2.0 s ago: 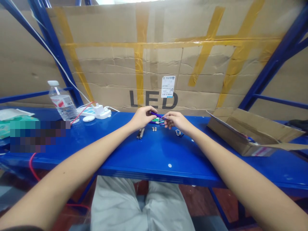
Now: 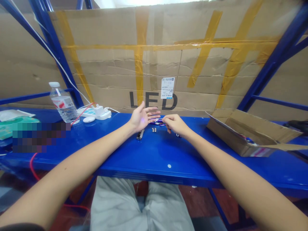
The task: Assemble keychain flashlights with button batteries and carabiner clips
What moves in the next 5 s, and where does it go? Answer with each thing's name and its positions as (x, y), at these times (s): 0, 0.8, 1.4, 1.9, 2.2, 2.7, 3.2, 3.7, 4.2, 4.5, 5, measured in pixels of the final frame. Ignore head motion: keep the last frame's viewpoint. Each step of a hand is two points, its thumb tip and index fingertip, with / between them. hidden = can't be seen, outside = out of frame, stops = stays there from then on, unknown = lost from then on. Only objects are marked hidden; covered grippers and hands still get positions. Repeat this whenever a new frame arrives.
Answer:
blue keychain flashlight: (159, 120) (159, 120) (160, 119) (160, 120) (159, 119) (157, 114) (156, 115) (157, 116) (156, 116) (157, 116) (155, 118)
left hand: (145, 100)/(158, 109) (145, 101)/(159, 109) (146, 101)/(159, 109) (148, 102)/(159, 110) (160, 117)/(160, 115) (154, 114)/(154, 113) (153, 116)/(154, 116) (155, 114)/(158, 116) (154, 124)/(159, 116) (157, 122)/(159, 116) (142, 124)/(142, 124)
right hand: (164, 121)/(167, 125) (163, 120)/(167, 125) (164, 120)/(165, 124) (164, 119)/(167, 124) (162, 120)/(166, 125) (162, 116)/(161, 115) (161, 115)/(158, 117) (162, 116)/(159, 118) (164, 117)/(160, 116) (164, 117)/(160, 115) (168, 126)/(166, 129)

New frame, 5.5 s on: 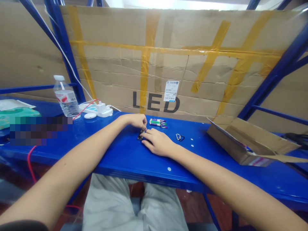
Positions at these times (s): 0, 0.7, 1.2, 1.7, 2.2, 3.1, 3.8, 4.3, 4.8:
silver keychain flashlight: (143, 133) (165, 143) (167, 139) (166, 134) (166, 133) stops
small button battery: hidden hidden hidden (153, 129) (153, 129) (150, 128) (153, 126) (163, 128) hidden
left hand: (145, 129)/(143, 130) (154, 133)/(153, 134) (154, 129)/(156, 131) (151, 130)/(153, 132) (150, 128)/(154, 131) (148, 131)/(149, 131) (150, 128)/(153, 129) (162, 129)/(164, 132) (158, 128)/(163, 131)
right hand: (142, 141)/(139, 137) (172, 149)/(165, 143) (174, 145)/(172, 143) (170, 140)/(168, 138) (169, 138)/(167, 136) (168, 138)/(166, 136) (168, 137)/(163, 135) stops

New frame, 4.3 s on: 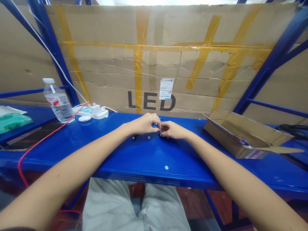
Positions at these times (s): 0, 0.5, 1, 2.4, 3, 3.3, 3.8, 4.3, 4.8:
silver keychain flashlight: (161, 130) (161, 130) (161, 132) (161, 130) (161, 130) (161, 130) (161, 129) (158, 123) (149, 114)
small button battery: (149, 131) (150, 131) (150, 131) (147, 128) (146, 127) (156, 124) (160, 126) hidden hidden
left hand: (158, 128)/(161, 131) (155, 127)/(160, 130) (149, 132)/(151, 134) (146, 129)/(148, 130) (144, 128)/(146, 129) (156, 124)/(155, 124) (159, 126)/(160, 128) (158, 121)/(157, 121) (155, 113)/(155, 112)
right hand: (163, 135)/(160, 132) (163, 135)/(161, 132) (163, 136)/(161, 133) (161, 136)/(161, 131) (161, 136)/(161, 131) (161, 134)/(162, 131) (160, 135)/(161, 131) (156, 130)/(159, 126) (152, 133)/(151, 135)

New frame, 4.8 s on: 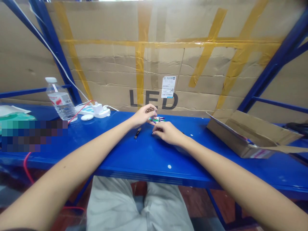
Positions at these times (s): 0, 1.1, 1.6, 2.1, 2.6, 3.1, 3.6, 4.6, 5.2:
silver keychain flashlight: (151, 112) (160, 119) (162, 120) (162, 121) (163, 122) (164, 121) (160, 115) (159, 119) (159, 120)
silver flashlight end cap: (153, 133) (166, 119) (167, 120) (168, 120) (168, 121) (167, 121) (163, 114) (162, 119) (162, 120)
left hand: (157, 112)/(157, 111) (162, 119)/(164, 122) (165, 121)/(166, 122) (165, 121)/(165, 122) (165, 120)/(165, 126) (165, 121)/(168, 123) (160, 114)/(162, 115) (159, 118)/(161, 119) (160, 119)/(162, 121)
right hand: (154, 132)/(154, 134) (166, 120)/(166, 125) (166, 121)/(170, 123) (167, 122)/(171, 124) (167, 122)/(172, 125) (168, 124)/(171, 124) (168, 122)/(172, 124) (166, 123)/(165, 120) (166, 125)/(163, 124)

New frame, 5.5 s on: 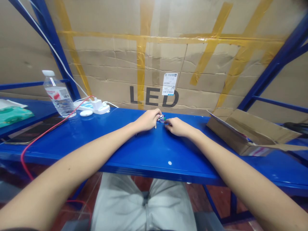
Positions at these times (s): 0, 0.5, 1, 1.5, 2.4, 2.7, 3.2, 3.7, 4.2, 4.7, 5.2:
silver carabiner clip: hidden (169, 127) (166, 119) (165, 118) (165, 118) (165, 117) (166, 117) (167, 115) hidden hidden hidden
left hand: (159, 115)/(161, 117) (159, 116)/(161, 118) (160, 118)/(163, 120) (163, 119)/(160, 122) (163, 119)/(162, 116) (161, 118)/(164, 118) (162, 118)/(166, 118) (159, 115)/(160, 115) (163, 118)/(166, 116) (152, 95)/(161, 101) (148, 94)/(161, 102)
right hand: (167, 126)/(164, 128) (171, 129)/(172, 134) (165, 119)/(165, 121) (164, 114)/(166, 119) (163, 119)/(168, 120) (166, 118)/(168, 120) (166, 117)/(168, 121) (169, 113)/(170, 115) (164, 118)/(164, 123) (168, 116)/(167, 118) (168, 116)/(168, 119)

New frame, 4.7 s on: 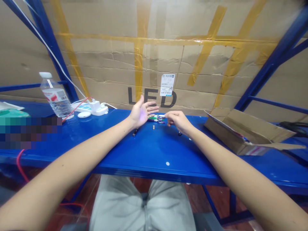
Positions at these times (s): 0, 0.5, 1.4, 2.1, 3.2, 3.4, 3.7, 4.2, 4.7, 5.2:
silver keychain flashlight: (162, 116) (162, 116) (161, 116) (162, 116) (163, 116) (163, 115) (162, 116) (158, 111) (155, 112) (155, 114)
left hand: (150, 96)/(159, 102) (145, 95)/(159, 103) (148, 96)/(159, 104) (146, 96)/(159, 104) (147, 96)/(160, 105) (147, 96)/(160, 105) (149, 96)/(161, 106) (155, 110)/(155, 110) (150, 112)/(153, 112) (154, 114)/(157, 114)
right hand: (166, 117)/(165, 119) (166, 117)/(165, 119) (165, 117)/(164, 120) (165, 116)/(164, 119) (166, 115)/(165, 119) (166, 115)/(165, 119) (165, 116)/(164, 120) (161, 115)/(159, 110) (159, 113)/(157, 113) (160, 114)/(156, 115)

